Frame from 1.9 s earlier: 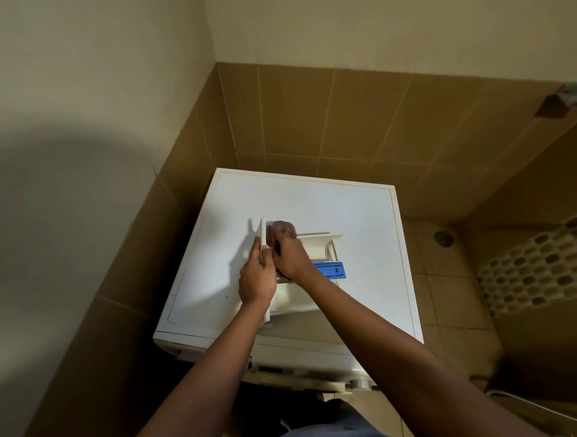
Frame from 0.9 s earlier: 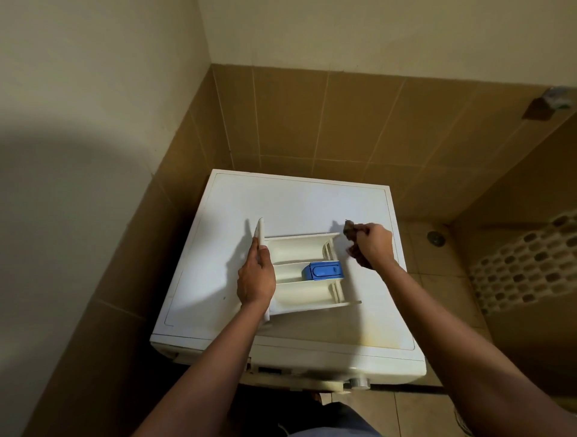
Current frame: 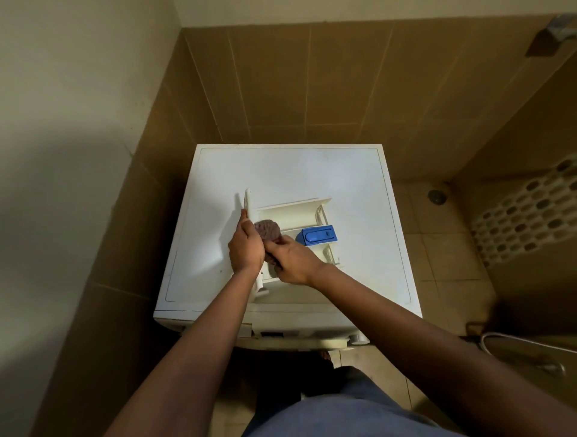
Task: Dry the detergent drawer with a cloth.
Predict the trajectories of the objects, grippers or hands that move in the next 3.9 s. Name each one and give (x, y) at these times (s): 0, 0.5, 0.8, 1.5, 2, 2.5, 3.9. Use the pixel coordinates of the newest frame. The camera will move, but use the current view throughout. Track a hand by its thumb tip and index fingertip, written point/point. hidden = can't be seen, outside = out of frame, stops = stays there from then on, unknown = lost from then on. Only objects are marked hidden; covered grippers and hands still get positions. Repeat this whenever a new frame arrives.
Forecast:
red checkered cloth: (269, 235) (276, 267) (284, 268) (349, 235) (285, 241) (322, 233) (276, 256)
left hand: (242, 221)/(243, 208) (254, 215)/(246, 210) stops
right hand: (277, 263)/(263, 243) (282, 302)/(266, 271) (297, 297)/(286, 278) (351, 234)/(349, 216) (291, 260)/(281, 245) (325, 220)/(320, 213) (279, 260)/(274, 236)

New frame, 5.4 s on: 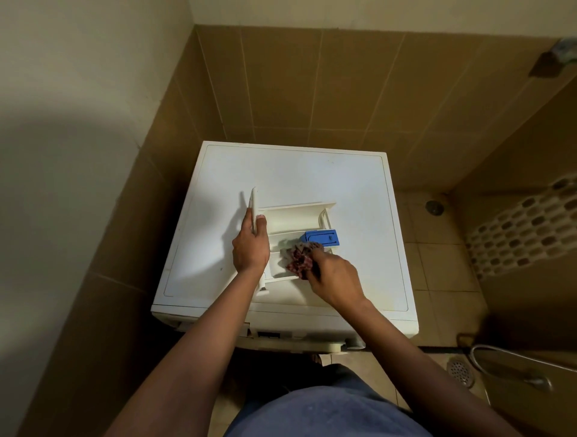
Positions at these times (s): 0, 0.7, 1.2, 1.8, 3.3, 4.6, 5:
red checkered cloth: (302, 259) (282, 264) (312, 261) (292, 261) (279, 253) (281, 245) (293, 213)
right hand: (308, 266)/(311, 255) (292, 286)/(288, 265) (323, 275)/(302, 260) (281, 286)/(275, 268) (284, 263)/(283, 238) (278, 258)/(277, 248) (286, 236)/(283, 225)

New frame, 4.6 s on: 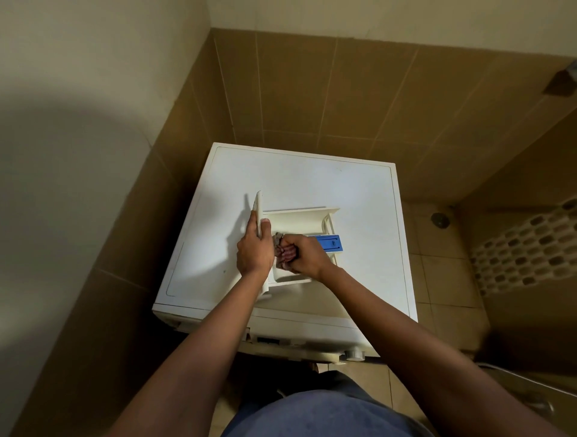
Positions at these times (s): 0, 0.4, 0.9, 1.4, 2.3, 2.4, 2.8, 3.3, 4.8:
red checkered cloth: (286, 251) (300, 220) (290, 226) (277, 224) (338, 211) (350, 203) (328, 221) (330, 224) (314, 241)
right hand: (282, 265)/(282, 254) (291, 243)/(289, 231) (296, 234)/(291, 235) (276, 229)/(277, 235) (340, 197)/(347, 204) (348, 198)/(361, 199) (328, 220)/(339, 218) (336, 229)/(336, 224) (319, 260)/(321, 244)

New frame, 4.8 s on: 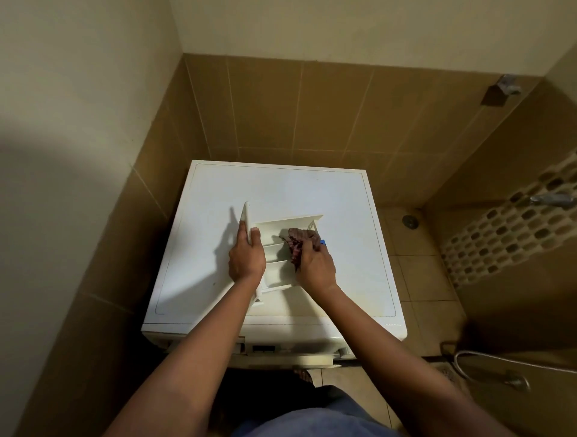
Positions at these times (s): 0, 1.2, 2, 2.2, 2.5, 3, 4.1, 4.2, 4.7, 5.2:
white detergent drawer with blue insert: (283, 253) (283, 253) (284, 254) (284, 254) (283, 254) (283, 254) (284, 253) (284, 253) (287, 256) (305, 247)
red checkered cloth: (300, 244) (288, 270) (310, 283) (316, 282) (273, 297) (273, 227) (281, 276) (290, 276) (357, 240) (347, 223)
left hand: (253, 229)/(242, 220) (252, 229)/(243, 219) (253, 228)/(243, 219) (252, 228)/(243, 219) (252, 229)/(243, 218) (240, 232)/(242, 221) (240, 234)/(240, 230) (240, 235)/(241, 236) (262, 228)/(262, 239) (280, 211)/(295, 225)
right hand: (307, 262)/(307, 247) (300, 287)/(291, 274) (315, 285)/(313, 277) (324, 282)/(319, 273) (272, 290)/(264, 277) (277, 220)/(268, 213) (292, 285)/(279, 282) (304, 283)/(290, 282) (374, 239)/(357, 226) (351, 213)/(334, 197)

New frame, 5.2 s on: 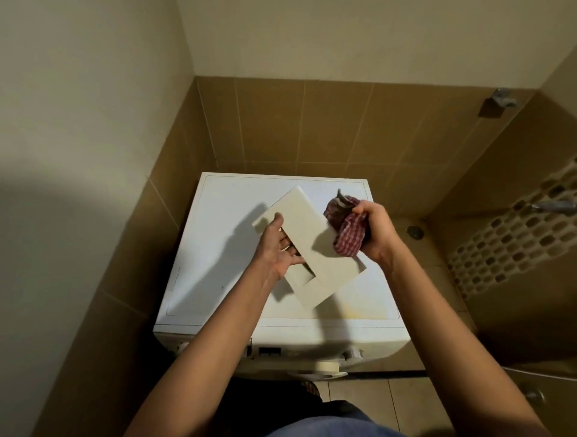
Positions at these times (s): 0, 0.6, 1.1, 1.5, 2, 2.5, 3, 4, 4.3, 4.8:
white detergent drawer with blue insert: (308, 249) (313, 243) (318, 230) (314, 226) (309, 224) (304, 225) (306, 225) (298, 218) stops
red checkered cloth: (347, 224) (344, 228) (342, 207) (293, 200) (259, 206) (329, 196) (286, 198) (312, 190) (283, 192) (268, 185)
left hand: (284, 215)/(299, 228) (271, 207)/(264, 215) (276, 204)/(278, 216) (266, 207)/(274, 217) (247, 204)/(267, 209) (255, 213)/(266, 216) (261, 212)/(269, 214) (260, 199)/(267, 203) (259, 197)/(266, 199) (256, 195)/(268, 194)
right hand: (351, 215)/(334, 201) (322, 214)/(321, 207) (318, 201)/(318, 198) (277, 215)/(282, 188) (259, 222)/(254, 198) (334, 198)/(335, 179) (288, 202)/(290, 182) (310, 189)/(314, 174) (287, 191)/(284, 178) (261, 189)/(264, 176)

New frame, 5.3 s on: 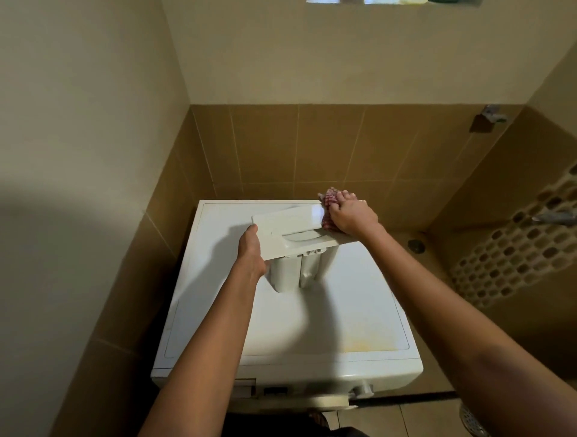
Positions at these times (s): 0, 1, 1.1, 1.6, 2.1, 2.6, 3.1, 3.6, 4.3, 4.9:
white detergent drawer with blue insert: (301, 245) (301, 243) (300, 243) (300, 243) (300, 243) (311, 284) (306, 287) stops
red checkered cloth: (333, 207) (319, 223) (330, 218) (275, 235) (326, 226) (313, 237) (314, 231) (348, 248) (318, 283) (310, 274)
left hand: (259, 226)/(270, 228) (257, 222)/(267, 221) (256, 223)/(266, 222) (249, 223)/(266, 227) (253, 222)/(251, 226) (305, 236)/(298, 240) (285, 256)/(269, 274) (274, 269)/(272, 292) (275, 258)/(277, 259) (273, 257)/(275, 268)
right hand: (335, 201)/(339, 191) (328, 234)/(324, 223) (341, 230)/(337, 219) (284, 247)/(276, 235) (339, 231)/(329, 218) (321, 234)/(311, 225) (326, 222)/(314, 213) (364, 227)/(354, 228) (286, 290)/(294, 264) (300, 266)/(308, 251)

